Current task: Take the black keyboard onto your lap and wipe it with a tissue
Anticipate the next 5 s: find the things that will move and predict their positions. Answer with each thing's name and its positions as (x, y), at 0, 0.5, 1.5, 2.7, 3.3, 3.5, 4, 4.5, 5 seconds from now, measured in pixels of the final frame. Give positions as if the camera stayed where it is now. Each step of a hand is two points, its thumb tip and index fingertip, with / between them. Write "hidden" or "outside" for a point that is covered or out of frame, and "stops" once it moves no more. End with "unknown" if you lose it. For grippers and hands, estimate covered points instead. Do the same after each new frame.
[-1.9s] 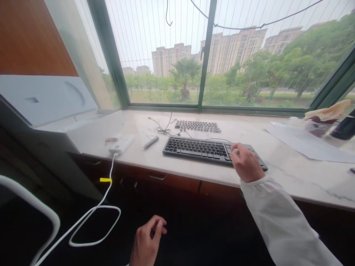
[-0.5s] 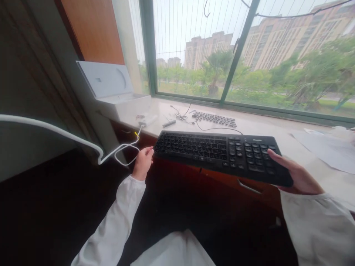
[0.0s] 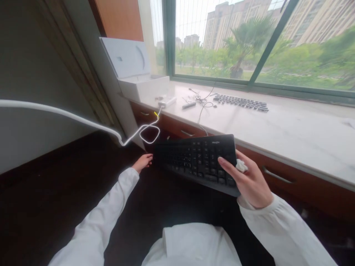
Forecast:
black keyboard: (194, 161) (157, 160) (154, 161) (161, 166) (165, 171) (167, 167) (197, 179) (197, 180) (193, 180)
crumpled white tissue: (241, 166) (172, 168) hidden hidden hidden hidden (232, 185) (244, 191) (243, 193)
left hand: (154, 158)/(155, 156) (139, 148)/(143, 147) (147, 147)/(152, 146) (154, 149)/(160, 149) (159, 158)/(163, 158) (149, 150)/(157, 150) (150, 165)/(157, 168) (148, 168)/(151, 165) (145, 168)/(147, 165)
right hand: (219, 161)/(216, 153) (165, 165)/(162, 154) (162, 166)/(157, 161) (168, 170)/(164, 167) (172, 171)/(168, 168) (175, 172)/(171, 167) (217, 177)/(221, 175) (229, 181)/(233, 183) (230, 185)/(231, 185)

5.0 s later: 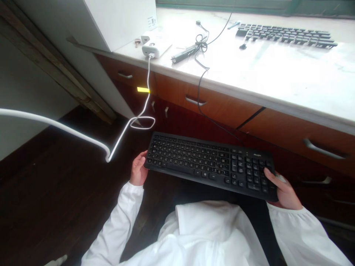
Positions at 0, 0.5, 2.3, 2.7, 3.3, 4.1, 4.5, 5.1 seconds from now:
black keyboard: (210, 165) (220, 169) (225, 170) (224, 169) (223, 169) (226, 170) (222, 167) (216, 163)
crumpled white tissue: (281, 178) (302, 183) (320, 196) (307, 196) (275, 199) (193, 178) (185, 171) (248, 188)
left hand: (144, 157)/(147, 152) (146, 164)/(153, 153) (202, 183)/(199, 169) (205, 185)/(200, 170) (208, 186)/(201, 170) (206, 191)/(199, 181) unknown
right hand: (261, 168)/(258, 165) (280, 173)/(272, 169) (297, 183)/(285, 176) (316, 188)/(305, 181) (270, 197)/(261, 190) (195, 179)/(190, 176) (189, 171)/(184, 170) (245, 175)/(232, 169)

